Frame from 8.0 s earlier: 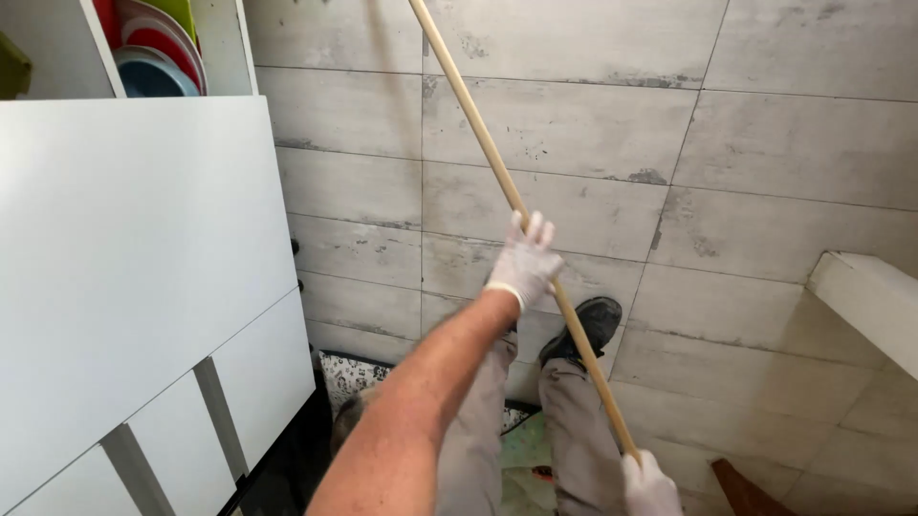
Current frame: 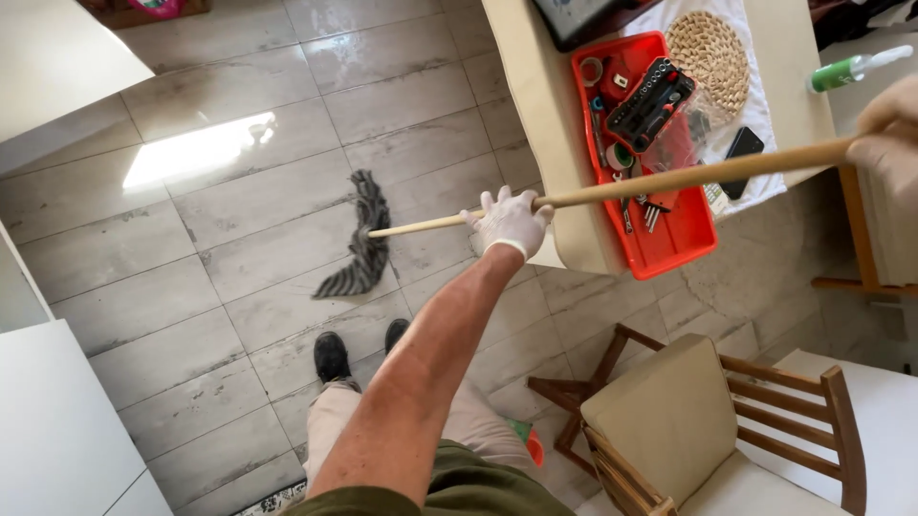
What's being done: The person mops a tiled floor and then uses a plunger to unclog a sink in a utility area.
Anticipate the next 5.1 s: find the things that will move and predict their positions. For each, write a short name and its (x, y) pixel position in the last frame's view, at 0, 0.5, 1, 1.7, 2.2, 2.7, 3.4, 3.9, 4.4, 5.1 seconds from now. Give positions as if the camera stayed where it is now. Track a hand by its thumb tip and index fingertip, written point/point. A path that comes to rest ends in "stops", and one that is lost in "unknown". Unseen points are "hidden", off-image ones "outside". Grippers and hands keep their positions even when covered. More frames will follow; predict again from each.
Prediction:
wooden-handled mop with striped cloth: (552, 202) (570, 188) (591, 172) stops
left hand: (548, 205)/(542, 210) (466, 177)/(487, 185) (82, 411)/(215, 296) outside/(118, 418) outside outside outside (8, 461)/(22, 447) outside outside

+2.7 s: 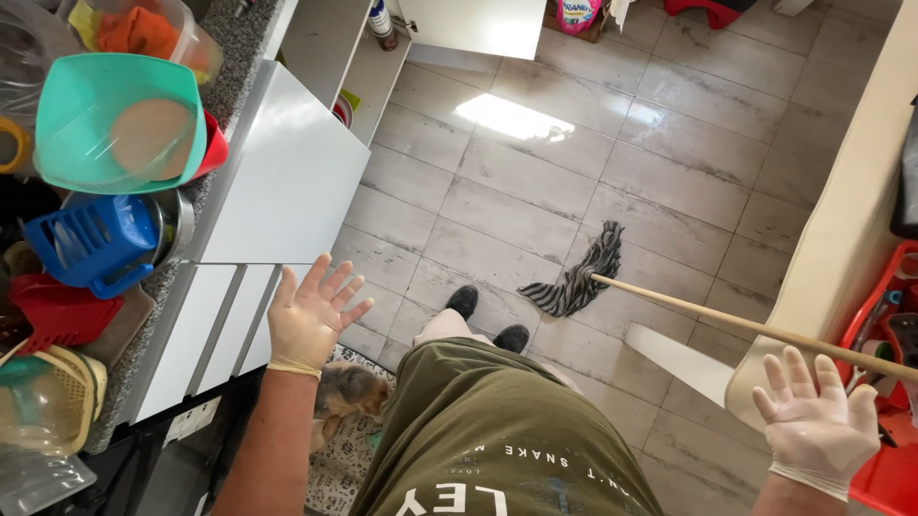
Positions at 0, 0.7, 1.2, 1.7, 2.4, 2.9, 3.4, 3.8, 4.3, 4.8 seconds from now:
orange and black pliers: hidden hidden outside outside outside (584, 265) (785, 483) outside (907, 455) (903, 460)
small red and black screwdriver: outside outside outside outside outside (374, 33) (483, 91) (614, 219) (778, 332) (836, 426)
left hand: (286, 268)/(328, 258) (293, 265)/(287, 247) (340, 192)/(341, 193) (313, 148)/(312, 144) (291, 15)/outside unknown
right hand: (863, 385)/(821, 356) (781, 333)/(761, 317) (499, 137)/(519, 121) outside (364, 3)/(371, 8) (559, 295)/(565, 294) (737, 484)/(734, 484) (855, 468)/(848, 487) (823, 437)/(845, 462) (783, 415)/(785, 411)

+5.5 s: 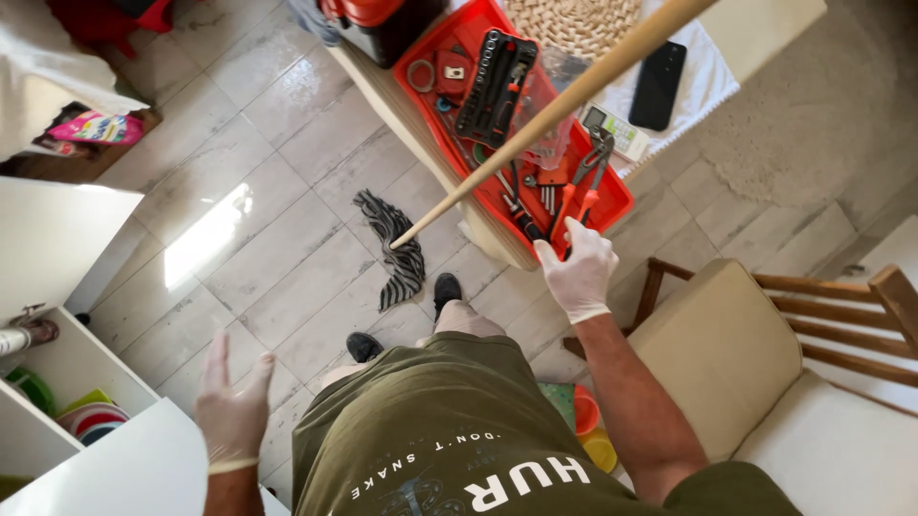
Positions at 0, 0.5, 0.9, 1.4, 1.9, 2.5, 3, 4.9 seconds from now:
left hand: (269, 354)/(225, 329) (146, 460)/(152, 409) outside/(126, 469) outside outside outside outside outside
right hand: (537, 243)/(563, 221) (530, 217)/(538, 189) (483, 232)/(483, 202) (415, 268)/(418, 234) (370, 273)/(375, 239) (314, 337)/(325, 289) (315, 352)/(324, 300) (61, 170)/(66, 162)

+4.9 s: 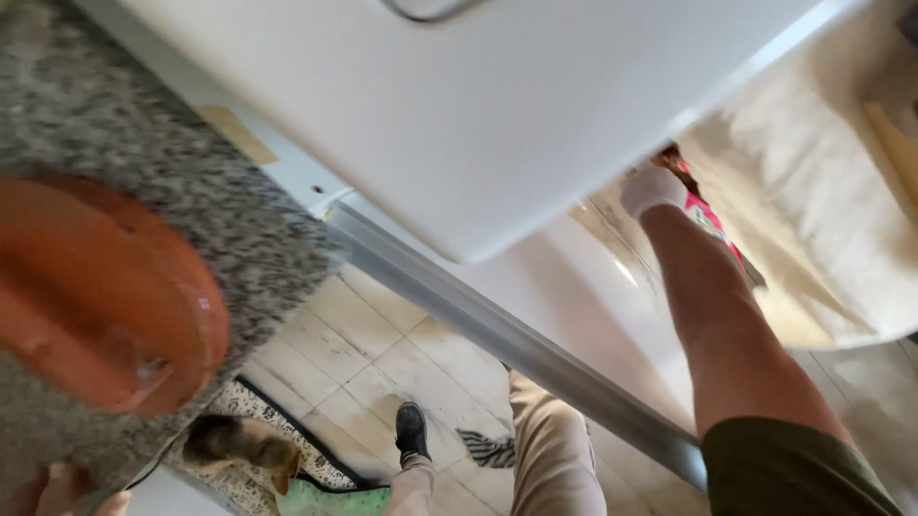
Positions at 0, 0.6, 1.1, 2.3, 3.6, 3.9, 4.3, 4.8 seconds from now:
red plunger with wooden handle: (668, 155) (821, 287) hidden outside outside outside outside outside
left hand: (126, 507)/(77, 465) (186, 436)/(136, 420) (206, 379)/(168, 362) outside outside outside outside outside
right hand: (630, 189)/(640, 171) outside unknown

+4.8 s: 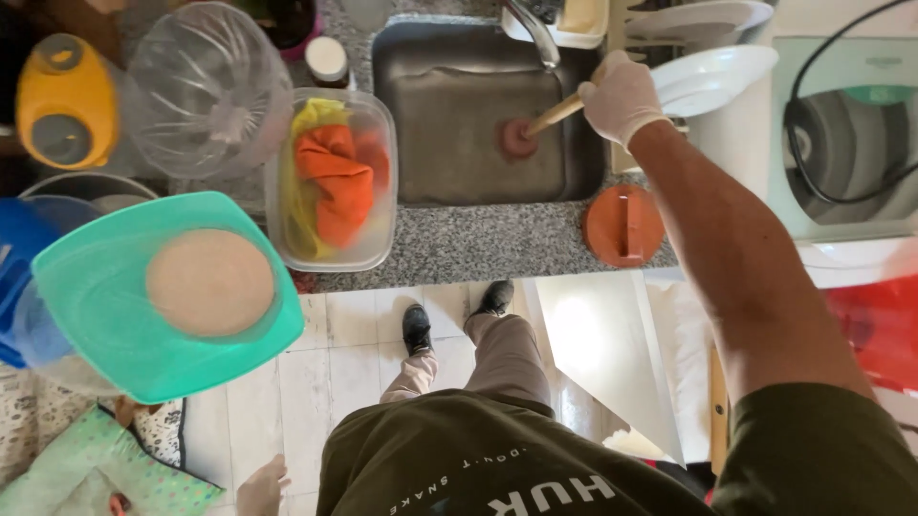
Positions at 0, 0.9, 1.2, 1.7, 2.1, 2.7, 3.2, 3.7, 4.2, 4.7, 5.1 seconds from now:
red plunger with wooden handle: (551, 116) (549, 119) (557, 120) (530, 126) (520, 114) (518, 143) (530, 116) (562, 117) (550, 123) (549, 100) (548, 93)
left hand: (281, 457)/(289, 465) (275, 460)/(284, 447) (279, 457)/(287, 452) (295, 437)/(299, 457) (280, 464)/(295, 446) (292, 452)/(296, 464) (303, 477)/(313, 456) (305, 461)/(318, 464) (307, 463)/(320, 460) (300, 453)/(307, 441) (291, 460)/(298, 468)
right hand: (587, 85)/(601, 83) (569, 89)/(583, 87) (592, 99)/(600, 99) (575, 134)/(591, 136) (548, 106)/(560, 116) (545, 172)/(556, 177) (573, 107)/(579, 113) (597, 96)/(606, 106) (581, 93)/(593, 97) (566, 113)/(583, 115) (568, 99)/(581, 104)

